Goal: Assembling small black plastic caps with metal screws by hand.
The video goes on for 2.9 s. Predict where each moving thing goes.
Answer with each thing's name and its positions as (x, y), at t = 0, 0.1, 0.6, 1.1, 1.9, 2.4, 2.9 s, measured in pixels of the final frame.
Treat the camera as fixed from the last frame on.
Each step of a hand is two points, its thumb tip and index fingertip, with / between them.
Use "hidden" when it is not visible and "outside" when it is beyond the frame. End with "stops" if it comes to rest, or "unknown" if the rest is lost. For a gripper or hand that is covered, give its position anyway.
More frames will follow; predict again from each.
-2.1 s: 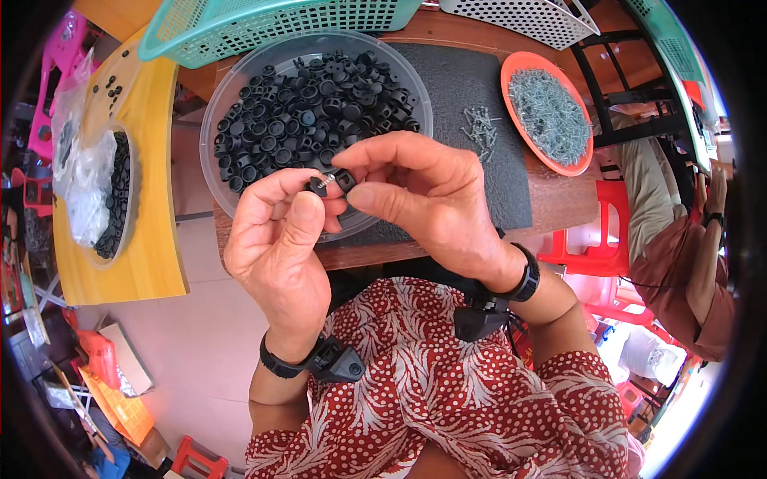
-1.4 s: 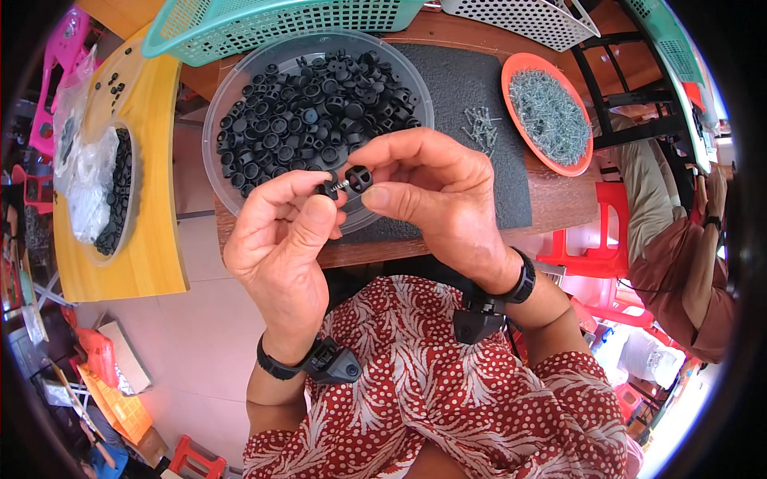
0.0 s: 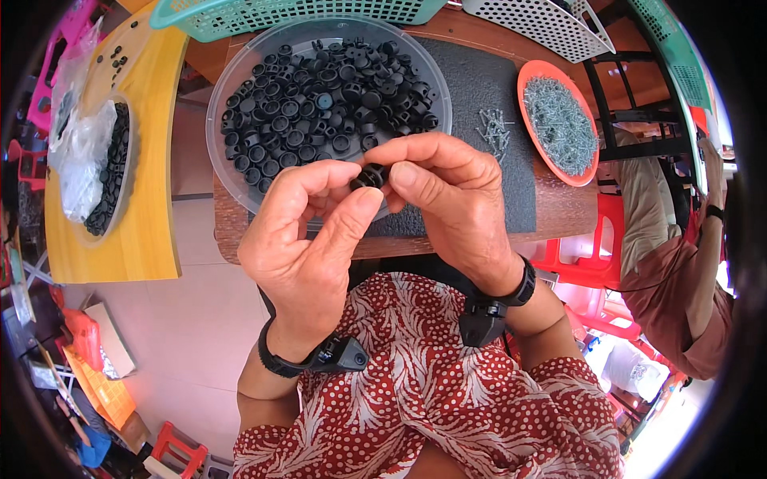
black plastic piece with metal screw: (358, 183) (359, 184) (358, 185) (364, 187) (365, 194) (372, 195) (379, 194)
left hand: (368, 191)/(349, 169) (370, 191)/(351, 170) (370, 194)/(351, 170) (377, 195)/(355, 161) (376, 205)/(348, 162) (389, 205)/(372, 163) (397, 204)/(371, 180)
right hand: (394, 177)/(379, 149) (396, 172)/(379, 148) (397, 170)/(382, 148) (392, 174)/(381, 152) (389, 183)/(381, 167) (395, 183)/(386, 171) (401, 185)/(397, 177)

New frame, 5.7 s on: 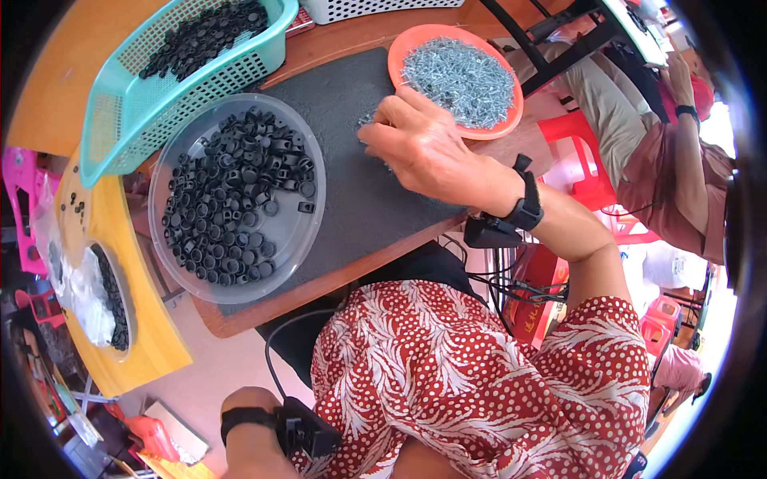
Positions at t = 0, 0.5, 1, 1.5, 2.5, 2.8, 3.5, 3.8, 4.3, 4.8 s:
small black plastic piece with hole: hidden hidden hidden hidden (289, 217) (288, 231) (286, 241) (286, 245) (288, 254) (245, 251)
small metal screw: hidden hidden hidden hidden hidden hidden (291, 236) (290, 239) (269, 242) (251, 244)
right hand: (390, 150)/(383, 145) (386, 145)/(383, 143) (384, 148)/(378, 145) (383, 161)/(378, 153) (349, 184)/(348, 172) (299, 211)/(294, 196) (302, 230)/(304, 221) (300, 235)/(301, 223) (295, 256)/(300, 239) (320, 191)/(301, 183)

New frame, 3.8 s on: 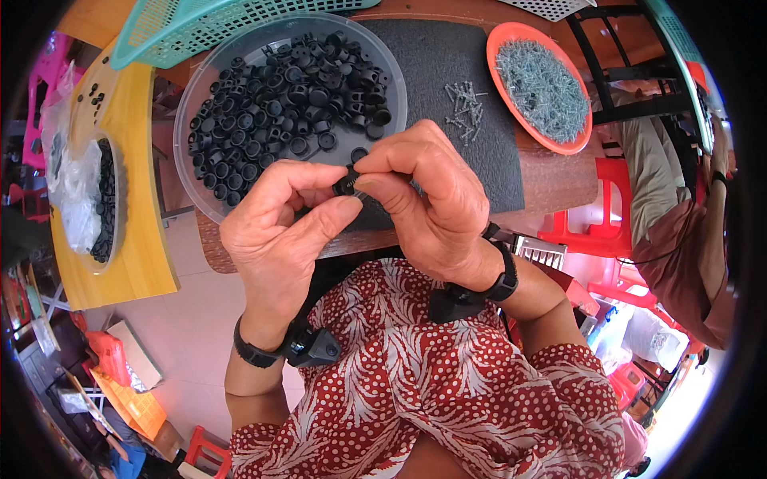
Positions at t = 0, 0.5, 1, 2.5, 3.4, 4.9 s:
small black plastic piece with hole: (344, 186) (343, 196) (293, 178) (297, 182) (326, 182) (330, 187)
small metal screw: (354, 180) (327, 176) (302, 172) (306, 175) (338, 177) hidden
round black plastic cap: hidden hidden hidden (328, 177) (346, 172) (343, 172)
left hand: (353, 200)/(337, 169) (344, 211)/(335, 179) (289, 188)/(281, 163) (284, 194)/(284, 167) (330, 196)/(305, 170) (343, 188)/(315, 160)
right hand: (365, 179)/(377, 164) (354, 200)/(370, 182) (389, 142)/(375, 125) (336, 200)/(331, 167) (358, 183)/(343, 145) (362, 169)/(348, 145)

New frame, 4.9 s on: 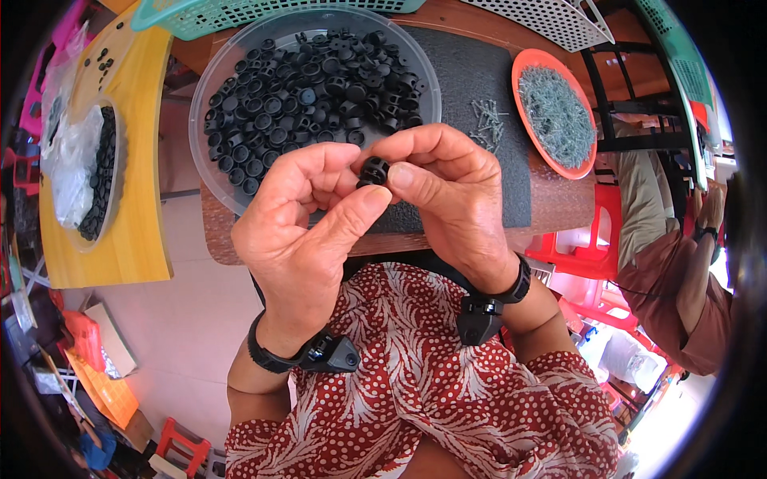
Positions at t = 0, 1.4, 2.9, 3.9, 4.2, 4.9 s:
left hand: (378, 186)/(351, 154) (395, 194)/(362, 167) unknown
right hand: (394, 169)/(383, 144) (394, 179)/(389, 164) outside (492, 136)/(493, 129) (492, 144)/(494, 135) (496, 158)/(497, 147)

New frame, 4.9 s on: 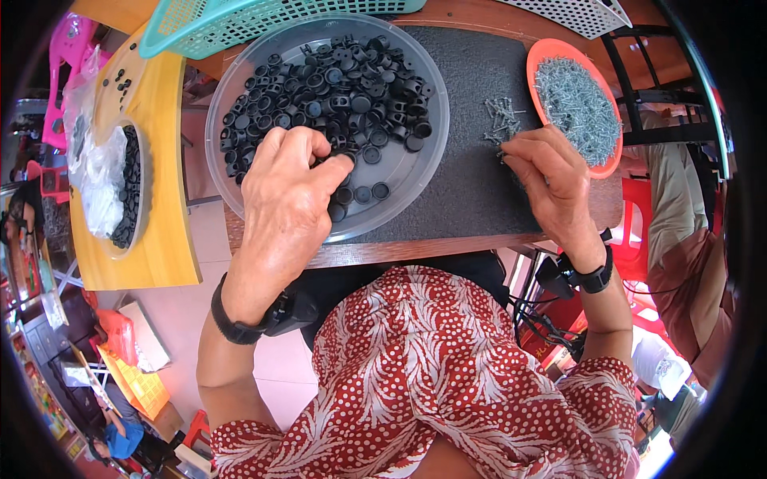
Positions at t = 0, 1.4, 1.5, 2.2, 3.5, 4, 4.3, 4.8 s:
small metal screw: hidden hidden hidden hidden (396, 191) (399, 183) (392, 184) (359, 177)
left hand: (316, 183)/(343, 160) (339, 184)/(348, 158) (339, 185)/(348, 159) (330, 172)/(337, 147) (384, 200)/(375, 169) (387, 196)/(376, 162) (380, 196)/(370, 163) (381, 209)/(373, 179)
right hand: (517, 160)/(515, 149) (501, 144)/(502, 132) (498, 144)/(498, 134) (515, 147)/(509, 131) (409, 187)/(413, 168) (414, 186)/(416, 164) (412, 190)/(421, 177) (398, 204)/(407, 186)

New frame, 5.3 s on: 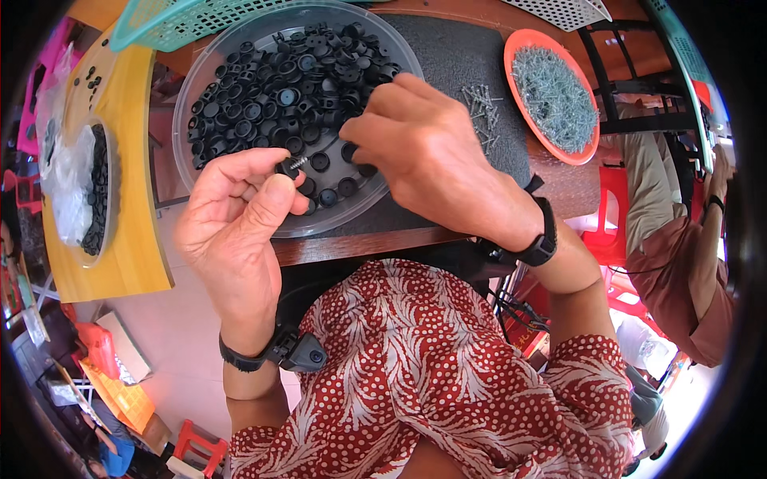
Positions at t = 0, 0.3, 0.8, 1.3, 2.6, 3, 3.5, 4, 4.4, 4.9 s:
small black plastic piece with hole: (289, 169) (288, 172) (300, 156) (317, 148) (349, 159) (349, 161) (348, 164) (343, 174) (350, 181) (348, 183)
small metal screw: (300, 162) (301, 164) (313, 147) (327, 138) (364, 153) (362, 153) hidden hidden hidden hidden
round black plastic cap: hidden hidden (337, 149) (342, 160) (371, 149) (369, 152) (365, 156) (354, 163) (354, 168) (349, 167)
left hand: (283, 174)/(272, 151) (286, 180)/(275, 153) (294, 159)/(290, 138) (307, 152)/(301, 130) (353, 171)/(331, 143) (357, 167)/(337, 149) (356, 172)/(334, 151) (357, 186)/(334, 148) (366, 194)/(343, 150) (365, 191)/(335, 144)
right hand: (377, 149)/(361, 135) (360, 162)/(353, 157) (350, 151)/(352, 136) (361, 173)/(360, 145) (389, 154)/(368, 127) (385, 157)/(365, 130) (381, 161)/(361, 135) (376, 160)/(366, 148) (374, 170)/(366, 155) (372, 168)/(361, 156)

